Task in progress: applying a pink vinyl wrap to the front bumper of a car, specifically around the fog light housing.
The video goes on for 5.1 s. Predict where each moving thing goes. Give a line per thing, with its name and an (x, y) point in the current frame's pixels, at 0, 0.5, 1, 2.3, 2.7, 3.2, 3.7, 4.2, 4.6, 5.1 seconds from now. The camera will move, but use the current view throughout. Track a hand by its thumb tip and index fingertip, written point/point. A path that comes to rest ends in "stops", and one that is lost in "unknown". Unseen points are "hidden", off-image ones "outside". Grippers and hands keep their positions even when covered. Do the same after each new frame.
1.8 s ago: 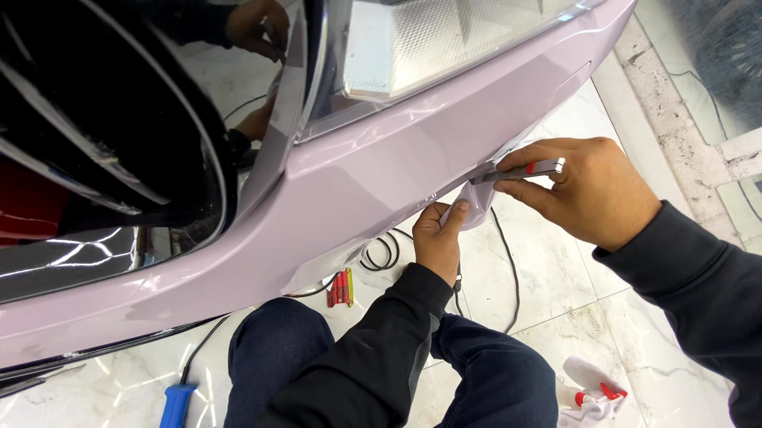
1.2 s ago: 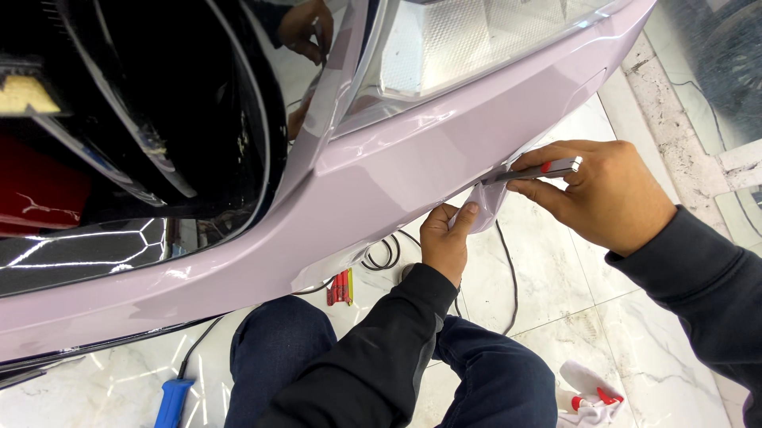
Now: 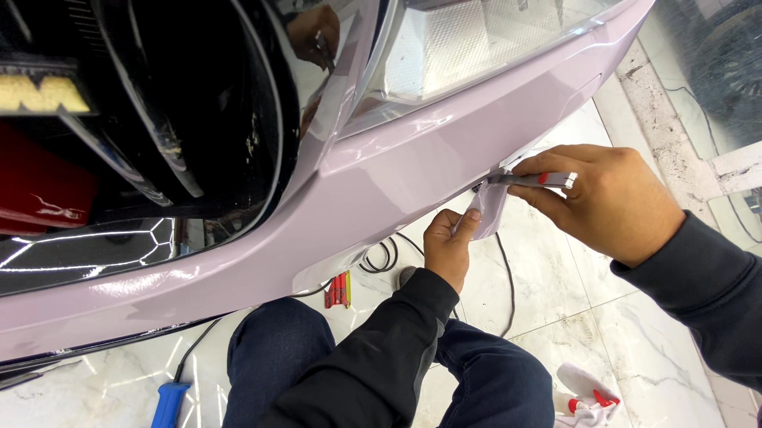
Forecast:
silver utility knife with red slider: (533, 180) (531, 192) (525, 196) (529, 205) (531, 200) (535, 193) (589, 183) (572, 270) (647, 259) (727, 250)
pink vinyl offcut with white back: (487, 209) (489, 211) (491, 213) (501, 217) (506, 216) (513, 212) (525, 207) (556, 209) (612, 212) (641, 196)
left hand: (475, 212)/(467, 228) (477, 214)/(467, 232) (480, 217)/(472, 233) (493, 227)/(484, 246) (498, 229)/(489, 251) (502, 230)/(493, 253) (509, 237)/(502, 257) (541, 248)/(539, 266) (500, 249)/(490, 224) (518, 243)/(519, 193)
right hand: (511, 194)/(516, 175) (513, 199)/(516, 179) (521, 203)/(511, 180) (566, 200)/(523, 191) (537, 204)/(527, 191) (521, 209)/(526, 191) (569, 214)/(570, 184) (589, 209)/(555, 228) (639, 211)/(653, 239) (689, 200)/(733, 231)

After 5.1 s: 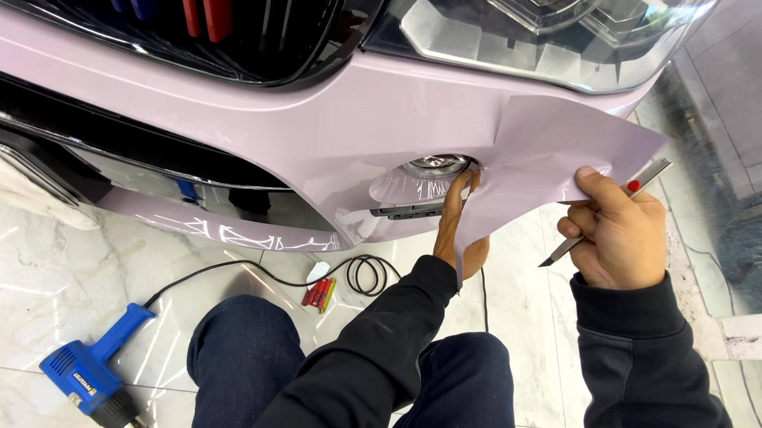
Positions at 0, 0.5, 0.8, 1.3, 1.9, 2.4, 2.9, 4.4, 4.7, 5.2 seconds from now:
silver utility knife with red slider: (602, 215) (603, 233) (616, 227) (709, 280) (563, 282) (586, 327) (605, 365) (536, 326) (539, 321) (557, 282)
pink vinyl offcut with white back: (550, 164) (552, 168) (561, 174) (669, 205) (506, 273) (460, 273) (441, 281) (532, 299) (461, 274) (478, 273)
left hand: (472, 219)/(480, 173) (493, 252)/(479, 170) (475, 214)/(482, 173) (489, 220)/(487, 167) (484, 243)/(480, 239) (436, 262)/(441, 251) (412, 261)/(417, 255) (480, 286)/(474, 272) (445, 268)/(434, 259) (469, 234)/(460, 219)
right hand: (582, 174)/(605, 196) (581, 192)/(604, 212) (609, 184)/(623, 206) (729, 220)/(728, 244) (531, 280)/(560, 304) (595, 307)/(567, 294) (603, 346)/(578, 327) (499, 344)/(511, 327) (513, 332)/(514, 316) (545, 260)/(538, 267)

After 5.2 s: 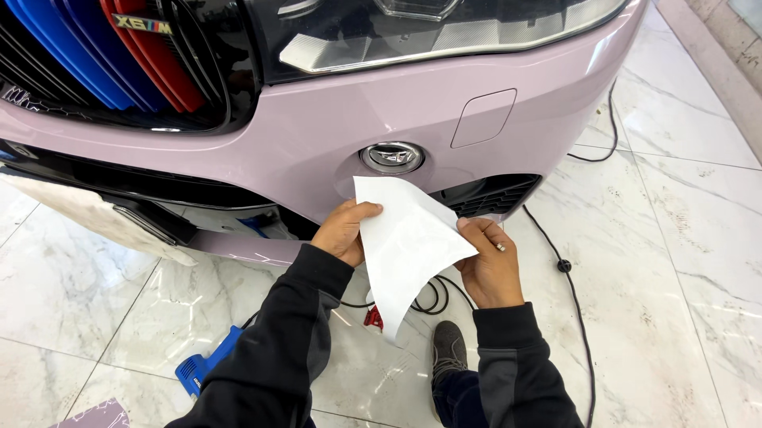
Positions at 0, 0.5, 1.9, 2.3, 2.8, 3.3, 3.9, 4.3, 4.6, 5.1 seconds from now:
silver utility knife with red slider: (488, 238) (492, 233) (454, 239) (426, 263) (419, 288) (443, 239) (463, 216) (453, 189) (457, 215) (443, 249)
pink vinyl offcut with white back: (405, 241) (414, 229) (370, 269) (351, 298) (361, 312) (386, 267) (407, 239) (403, 209) (404, 229) (382, 264)
left hand: (386, 206)/(390, 197) (367, 201)/(373, 198) (206, 402)/(201, 389) (286, 231)/(289, 201) (303, 270)/(329, 262) (318, 193)/(342, 187) (316, 158)/(338, 149) (329, 168)/(339, 147) (319, 155)/(325, 135) (339, 180)/(344, 158)
right hand: (466, 217)/(468, 226) (459, 217)/(473, 219) (407, 263)/(429, 269) (387, 292)/(405, 300) (388, 314)/(403, 323) (407, 262)/(424, 270) (432, 228)/(440, 237) (426, 204)/(436, 204) (431, 213)/(445, 218) (408, 252)/(425, 259)

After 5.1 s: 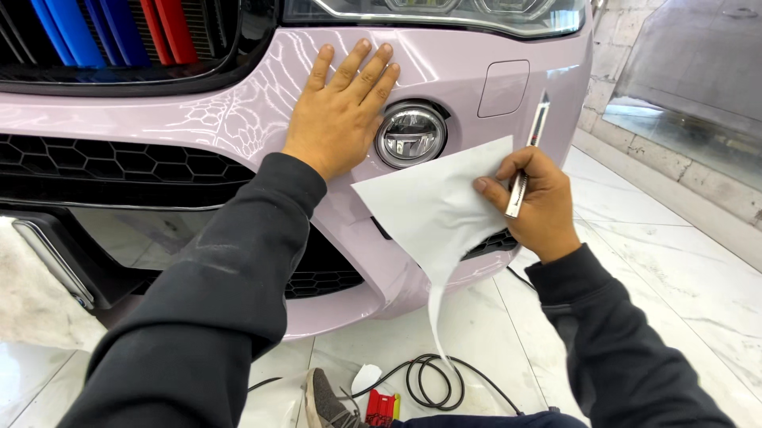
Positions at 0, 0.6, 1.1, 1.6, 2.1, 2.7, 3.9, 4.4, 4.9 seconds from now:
silver utility knife with red slider: (529, 155) (538, 170) (534, 181) (465, 285) (516, 172) (472, 163) (467, 145) stops
pink vinyl offcut with white back: (443, 212) (457, 211) (459, 215) (433, 309) hidden hidden hidden hidden hidden
left hand: (382, 112)/(397, 66) (390, 110)/(407, 67) (401, 100)/(413, 56) (454, 114)/(456, 49) (454, 111)/(458, 50) (456, 117)/(462, 54) (456, 123)/(463, 58) stops
right hand: (478, 182)/(503, 181) (496, 183)/(519, 182) (497, 196)/(519, 197) (459, 309)/(464, 306) (499, 213)/(502, 177) (475, 178)/(470, 167) (473, 169)/(472, 136) stops

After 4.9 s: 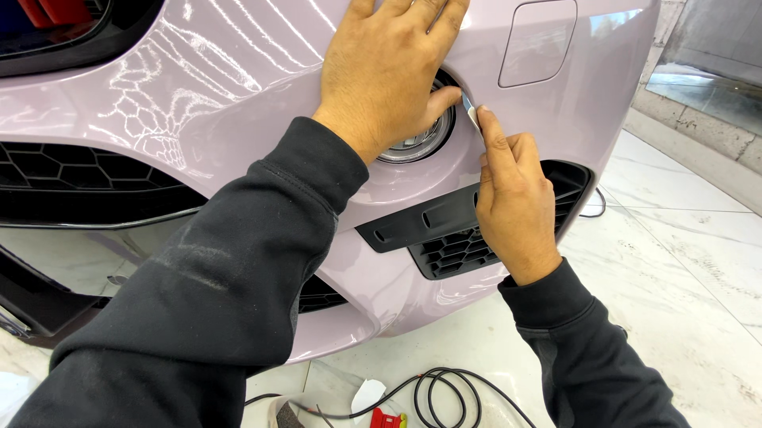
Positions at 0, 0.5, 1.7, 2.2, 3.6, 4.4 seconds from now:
silver utility knife with red slider: (476, 121) (478, 120) (476, 123) (474, 132) (479, 125) (474, 137)
left hand: (458, 92)/outside (460, 93)/outside (460, 100)/outside (460, 107)/outside (452, 150)/(445, 86) (436, 136)/(415, 117)
right hand: (492, 164)/(484, 110) (496, 159)/(489, 112) (493, 164)/(486, 115) (490, 169)/(483, 121) (490, 140)/(475, 113) (486, 150)/(470, 130)

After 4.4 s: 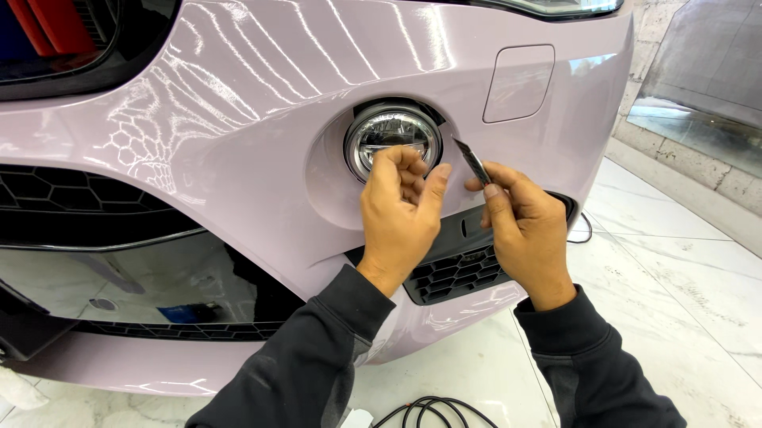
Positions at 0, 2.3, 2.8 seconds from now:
silver utility knife with red slider: (480, 171) (533, 377) (617, 250)
pink vinyl offcut with white back: hidden (483, 376) (455, 289)
left hand: (444, 169)/(423, 150) (287, 69)/(304, 66) (390, 251)/(382, 197)
right hand: (492, 184)/(476, 164) (502, 419)/(490, 379) (542, 288)/(547, 252)

